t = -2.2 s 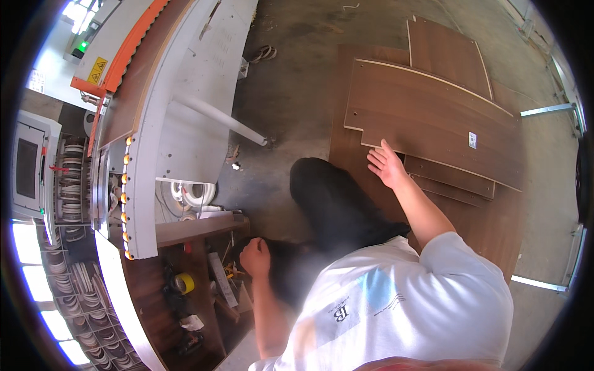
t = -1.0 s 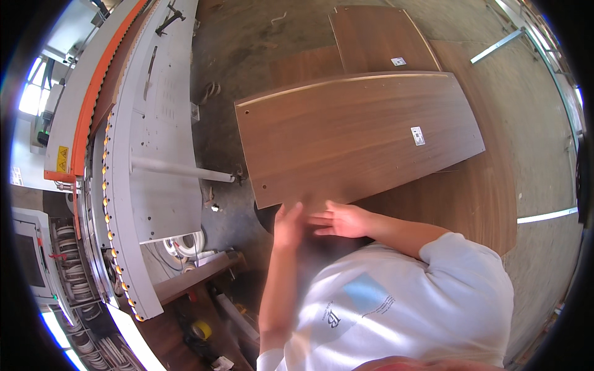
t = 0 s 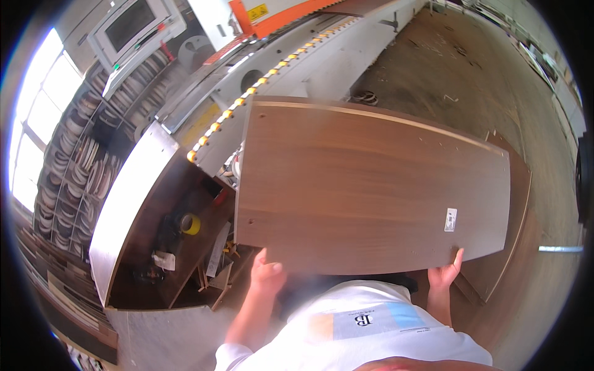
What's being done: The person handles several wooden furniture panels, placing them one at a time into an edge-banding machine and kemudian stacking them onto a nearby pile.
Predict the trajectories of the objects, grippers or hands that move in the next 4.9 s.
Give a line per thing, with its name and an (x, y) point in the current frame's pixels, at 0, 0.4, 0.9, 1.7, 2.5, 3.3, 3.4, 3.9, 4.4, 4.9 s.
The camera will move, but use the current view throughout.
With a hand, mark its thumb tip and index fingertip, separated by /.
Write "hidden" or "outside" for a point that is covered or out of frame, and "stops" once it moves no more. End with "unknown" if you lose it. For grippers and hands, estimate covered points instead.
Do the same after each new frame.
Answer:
long notched brown wooden panel with label: (376, 190) (273, 182) (188, 185) (175, 160) (374, 1) stops
wide notched brown wooden panel with label: (512, 209) (512, 209) (512, 209) (512, 209) (512, 209) (493, 210) (493, 210) (493, 211) (493, 209) (488, 215)
left hand: (276, 267)/(283, 248) (213, 304)/(208, 279) (144, 309)/(145, 296) (148, 255)/(153, 254) (211, 186)/(213, 182) (299, 243)/(297, 241) stops
right hand: (462, 248)/(450, 235) (402, 182)/(381, 174) (266, 142)/(252, 144) (249, 149)/(258, 105) (320, 162)/(325, 139) (445, 229)/(459, 223) (444, 232)/(457, 225) (465, 288)/(472, 275) (465, 240)/(461, 244) (467, 246)/(463, 248)

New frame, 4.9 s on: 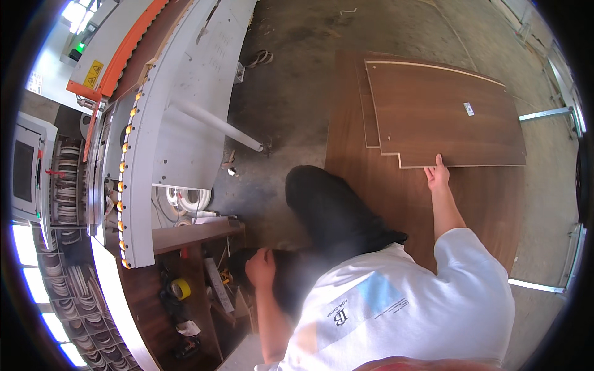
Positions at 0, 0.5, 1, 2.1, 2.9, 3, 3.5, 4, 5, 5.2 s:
wide notched brown wooden panel with label: (445, 116) (440, 131) (431, 138) (342, 160) (181, 241) (171, 254) (146, 269) (150, 243) outside outside
left hand: (269, 252)/(267, 250) (270, 248)/(266, 245) (346, 224)/(346, 208) (280, 272)/(284, 251) (239, 365)/(218, 345) (235, 370)/(214, 353) outside/(187, 368) (176, 363)/(171, 352) (191, 268)/(201, 249) (252, 258)/(249, 252)
right hand: (438, 154)/(435, 156) (435, 178)/(418, 175) (427, 194)/(404, 187) (450, 205)/(434, 194) (273, 173)/(251, 175) (236, 187)/(221, 191) (156, 203)/(160, 208) (155, 164)/(159, 168) (380, 162)/(376, 167) (403, 163)/(399, 168)

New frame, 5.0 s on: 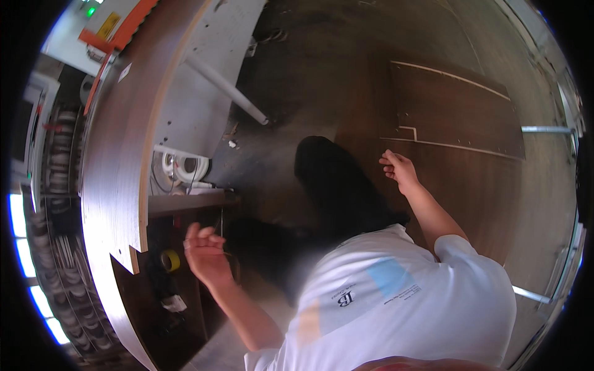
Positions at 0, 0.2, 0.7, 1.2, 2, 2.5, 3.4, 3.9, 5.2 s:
notched brown wooden panel with drilled holes: (455, 109) (455, 109) (466, 119) (452, 134) (457, 141) (400, 160) (174, 245) (119, 281) (109, 251)
left hand: (185, 243)/(197, 224) (248, 237)/(245, 230) (281, 243)/(279, 238) (277, 240)/(274, 238) (367, 195)/(369, 181) (300, 232)/(303, 214) (213, 331)/(194, 307) (192, 356)/(177, 342) (151, 324)/(153, 317)
right hand: (388, 152)/(383, 157) (409, 156)/(405, 162) (422, 139)/(420, 146) (427, 173)/(410, 174) (391, 194)/(372, 191) (463, 196)/(453, 188) (386, 121)/(355, 112) (179, 149)/(178, 146) (152, 176)/(129, 129)

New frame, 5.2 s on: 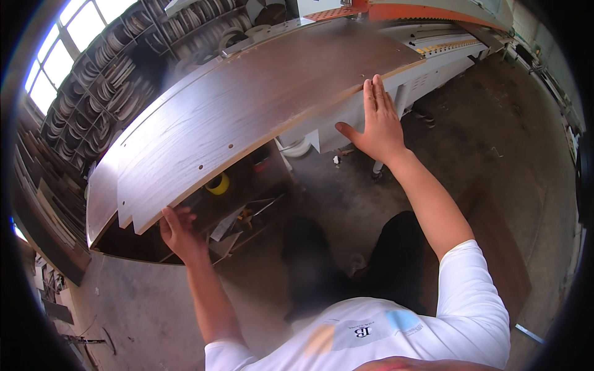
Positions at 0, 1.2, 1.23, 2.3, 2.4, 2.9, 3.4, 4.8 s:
notched brown wooden panel with drilled holes: (251, 116) (299, 87) (299, 87) (299, 87) (299, 87) (299, 87) (299, 87) hidden
rectangular brown wooden panel: (497, 255) (497, 255) (497, 255) (500, 270) (502, 271) (502, 274) (501, 250) (488, 263)
left hand: (165, 209)/(174, 206) (271, 150)/(281, 154) (280, 158)/(288, 161) (305, 228)/(307, 224) (303, 229)/(305, 224) (318, 220)/(320, 215) (418, 214)/(410, 207) (446, 237)/(443, 240)
right hand: (341, 123)/(371, 79) (391, 182)/(399, 154) (395, 189)/(402, 163) (447, 262)/(455, 260) (447, 260)/(455, 259) (434, 244)/(441, 243) (416, 245)/(418, 242) (455, 319)/(447, 317)

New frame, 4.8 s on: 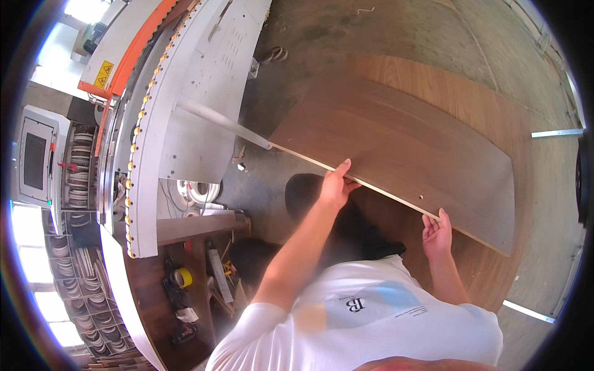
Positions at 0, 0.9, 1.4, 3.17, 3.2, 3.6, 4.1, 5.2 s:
rectangular brown wooden panel: (408, 153) (334, 177) (203, 204) (122, 291) (122, 289) (122, 270) (127, 237) (141, 108)
left hand: (348, 160)/(352, 161) (296, 214)/(294, 209) (220, 288)/(209, 262) (186, 367)/(183, 353) (185, 367)/(183, 353) (181, 359)/(181, 346) (169, 342)/(172, 327) (275, 209)/(275, 209)
right hand: (443, 210)/(438, 209) (465, 238)/(459, 225) (461, 186)/(435, 164) (176, 230)/(140, 198) (176, 230)/(140, 198) (182, 212)/(142, 182) (182, 171)/(148, 137) (307, 182)/(314, 158)

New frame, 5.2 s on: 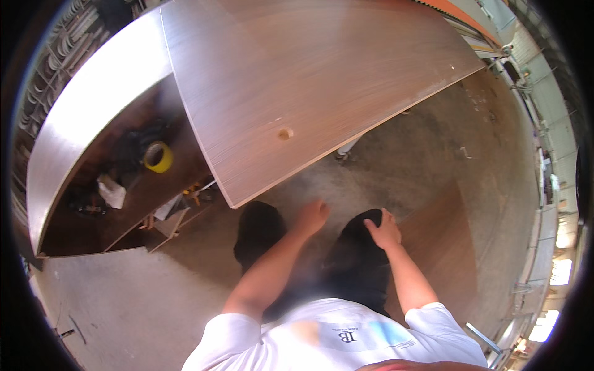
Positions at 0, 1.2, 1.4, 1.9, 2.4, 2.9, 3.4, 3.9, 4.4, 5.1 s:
left hand: (331, 211)/(326, 208) (351, 207)/(351, 201) (350, 203)/(349, 199) (334, 186)/(335, 183) (288, 211)/(282, 199) (292, 196)/(282, 191) (257, 198)/(249, 194) (235, 203)/(226, 197) (243, 202)/(234, 195) (241, 203)/(235, 200)
right hand: (370, 220)/(385, 209) (368, 216)/(383, 206) (367, 214)/(380, 203) (364, 205)/(373, 199) (362, 201)/(368, 199) (362, 199)/(367, 198) (362, 198)/(365, 196) (364, 194)/(374, 184) (364, 195)/(372, 185) (365, 196)/(367, 194)

